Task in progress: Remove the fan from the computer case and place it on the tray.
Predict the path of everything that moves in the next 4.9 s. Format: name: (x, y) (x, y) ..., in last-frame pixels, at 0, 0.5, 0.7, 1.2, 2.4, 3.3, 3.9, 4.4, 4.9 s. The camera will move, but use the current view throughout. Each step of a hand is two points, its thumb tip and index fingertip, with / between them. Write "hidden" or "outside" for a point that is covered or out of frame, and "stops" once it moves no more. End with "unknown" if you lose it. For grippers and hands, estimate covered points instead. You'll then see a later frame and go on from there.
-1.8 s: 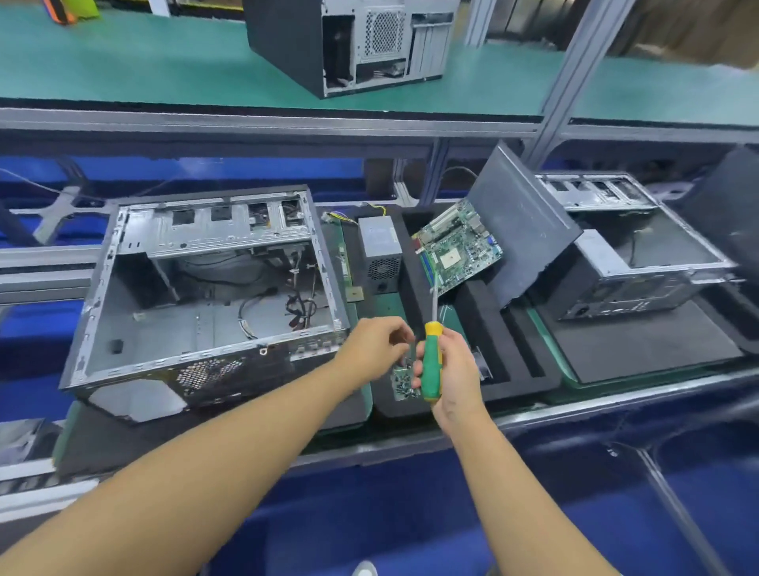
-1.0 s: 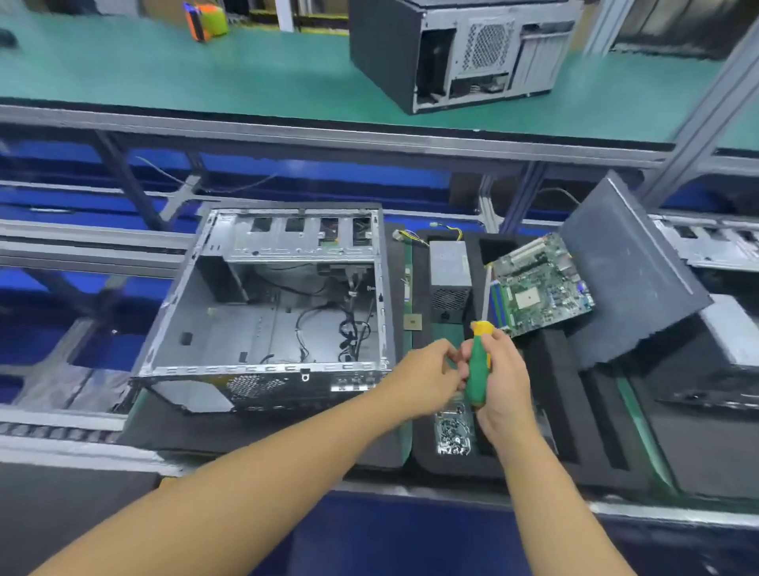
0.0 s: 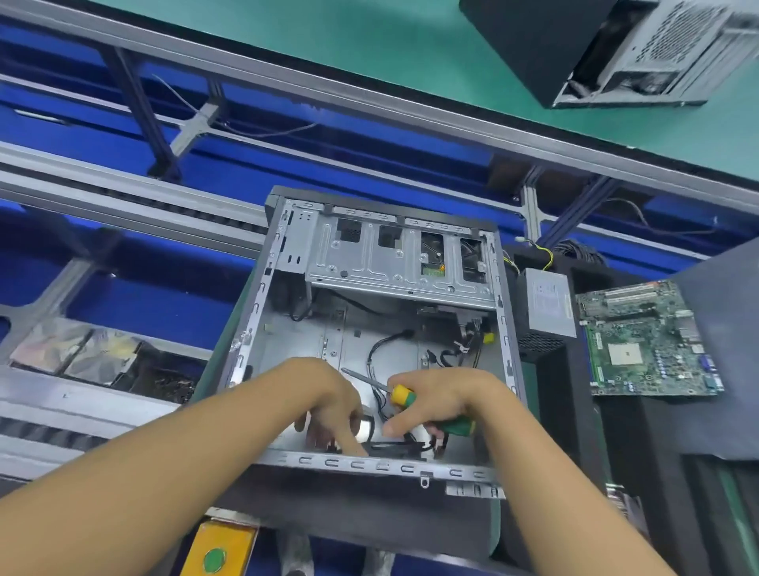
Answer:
green and yellow screwdriver: (406, 398) (415, 415) (442, 389) (606, 341) (720, 447) (696, 428) (621, 421) (609, 420) (649, 426)
black cooling fan: (370, 432) (371, 429) (396, 395) (510, 348) (648, 412) (658, 434) (597, 428) (596, 423) (614, 430)
left hand: (365, 460)/(346, 435) (394, 418)/(358, 443) (409, 360)/(392, 399) (487, 331)/(542, 293) (649, 376)/(647, 379) (571, 399)/(539, 399) (564, 404)/(540, 402) (557, 401)/(531, 401) (560, 399)/(536, 400)
right hand: (383, 435)/(401, 411) (385, 447)/(404, 434) (410, 414)/(422, 396) (573, 327)/(579, 329) (685, 416)/(697, 417) (672, 427)/(697, 428) (606, 419)/(619, 423) (596, 419)/(608, 418) (644, 425)/(641, 418)

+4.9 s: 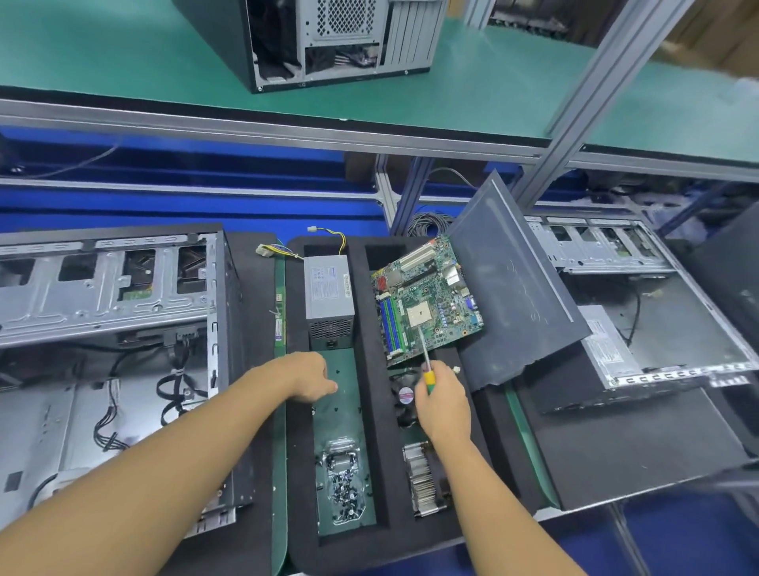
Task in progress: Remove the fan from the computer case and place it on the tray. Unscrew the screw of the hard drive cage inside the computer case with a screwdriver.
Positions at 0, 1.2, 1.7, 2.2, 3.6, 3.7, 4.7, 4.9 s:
green and yellow screwdriver: (429, 378) (69, 332) (139, 346) (168, 366) (101, 242) (102, 239) (110, 236) (97, 237)
left hand: (332, 383)/(316, 391) (40, 323)/(84, 308) (78, 355)/(128, 361) (96, 315)/(113, 324) (131, 304)/(134, 278) (132, 305)/(135, 277) (135, 270)/(147, 266) (136, 274)/(139, 264)
right hand: (424, 378)/(423, 372) (96, 359)/(120, 334) (163, 313)/(162, 319) (189, 334)/(189, 347) (86, 209)/(113, 197) (89, 208)/(116, 196) (32, 179)/(91, 180) (23, 190)/(53, 185)

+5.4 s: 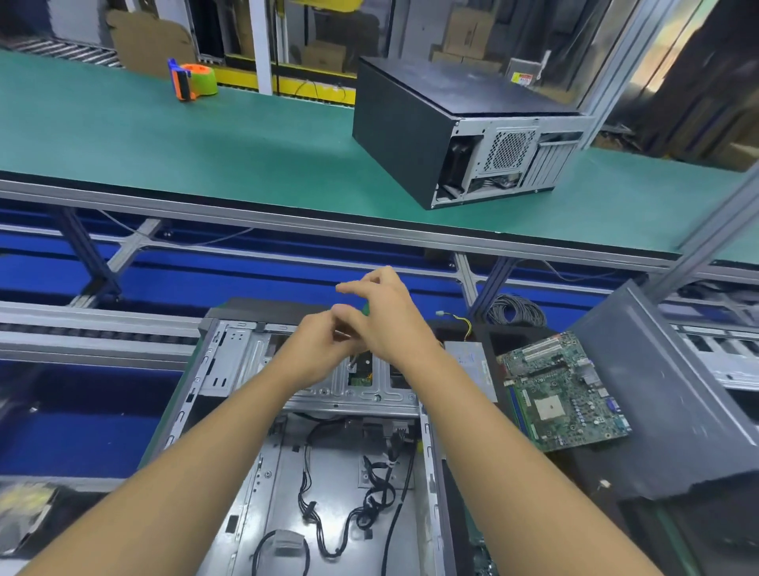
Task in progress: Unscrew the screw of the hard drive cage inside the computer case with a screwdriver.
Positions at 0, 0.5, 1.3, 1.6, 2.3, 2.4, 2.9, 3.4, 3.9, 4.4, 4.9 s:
left hand: (365, 342)/(366, 335) (359, 332)/(373, 320) (364, 340)/(356, 328) (360, 337)/(367, 323) (355, 345)/(351, 329) (361, 343)/(351, 329) (358, 338)/(356, 329) (355, 341)/(354, 328) (360, 338)/(369, 331) (337, 373)/(338, 359) (355, 366)/(347, 368)
right hand: (335, 302)/(337, 290) (358, 304)/(353, 270) (333, 299)/(351, 287) (366, 314)/(344, 279) (354, 312)/(327, 281) (337, 304)/(325, 283) (344, 304)/(333, 279) (356, 306)/(336, 283) (355, 303)/(339, 279) (365, 307)/(352, 279) (360, 305)/(348, 290)

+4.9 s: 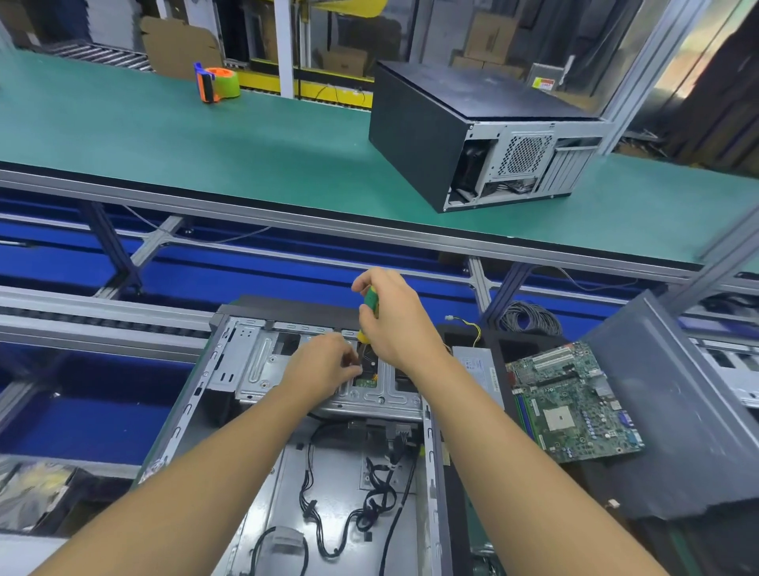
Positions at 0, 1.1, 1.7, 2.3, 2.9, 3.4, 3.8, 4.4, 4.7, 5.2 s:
green and yellow screwdriver: (365, 329) (607, 464) (540, 354) (439, 366) (428, 366) (432, 367) (436, 366) (430, 351) (433, 360) (433, 350)
left hand: (361, 365)/(352, 366) outside (490, 426)/(479, 437) (410, 391)/(420, 379) (417, 392)/(416, 395) (419, 361)/(434, 339) (430, 356)/(444, 354) (442, 365)/(427, 347) (434, 376)/(431, 374) (438, 368)/(445, 355)
right hand: (367, 304)/(355, 289) (619, 441)/(616, 428) (567, 322)/(585, 305) (440, 330)/(442, 318) (426, 343)/(418, 331) (429, 343)/(419, 317) (433, 344)/(430, 337) (427, 334)/(445, 324) (439, 344)/(431, 324) (431, 333)/(424, 310)

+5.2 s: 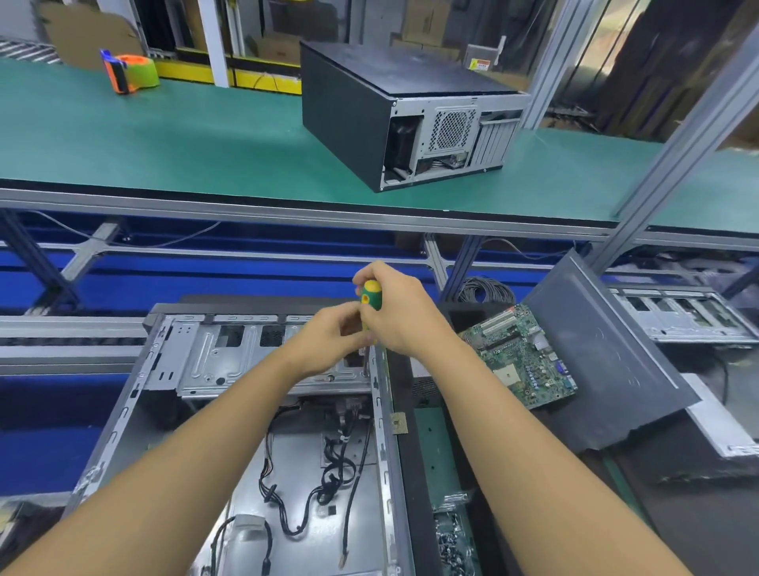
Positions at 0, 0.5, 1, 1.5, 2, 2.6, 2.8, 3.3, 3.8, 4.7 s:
left hand: (378, 338)/(382, 325) (389, 346)/(374, 326) (378, 355)/(365, 349) (372, 342)/(372, 334) (382, 343)/(382, 332) (377, 341)/(383, 326) (376, 346)/(370, 326) (367, 342)/(373, 328) (369, 345)/(366, 340) (355, 378)/(359, 366)
right hand: (366, 304)/(357, 283) (366, 291)/(378, 281) (348, 305)/(361, 288) (366, 306)/(350, 278) (366, 303)/(348, 279) (371, 311)/(355, 275) (344, 316)/(352, 290) (370, 314)/(347, 297) (362, 303)/(343, 290) (369, 303)/(363, 285)

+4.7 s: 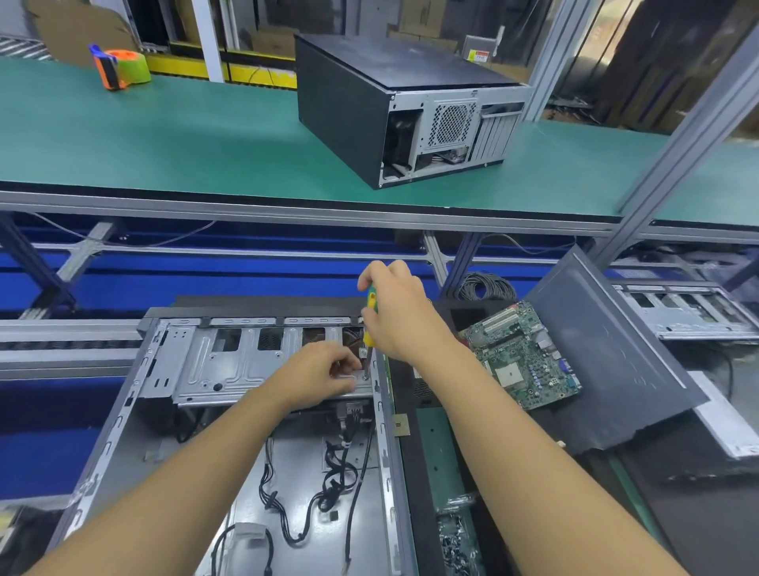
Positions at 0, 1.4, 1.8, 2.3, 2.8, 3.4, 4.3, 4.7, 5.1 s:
green and yellow screwdriver: (370, 328) (488, 326) (548, 385) (414, 308) (312, 335) (294, 341) (306, 333) stops
left hand: (356, 382)/(359, 370) (467, 488)/(474, 491) (478, 506)/(478, 504) (365, 364)/(379, 374) (295, 371)/(307, 363) (297, 372)/(298, 376) (307, 351)/(315, 342) (307, 349)/(316, 332) (323, 353)/(306, 333)
right hand: (369, 306)/(363, 287) (480, 316)/(487, 301) (539, 371)/(551, 358) (415, 268)/(440, 254) (303, 304)/(313, 293) (278, 320)/(282, 305) (273, 303)/(312, 292) (297, 313)/(279, 294) (284, 306)/(287, 281)

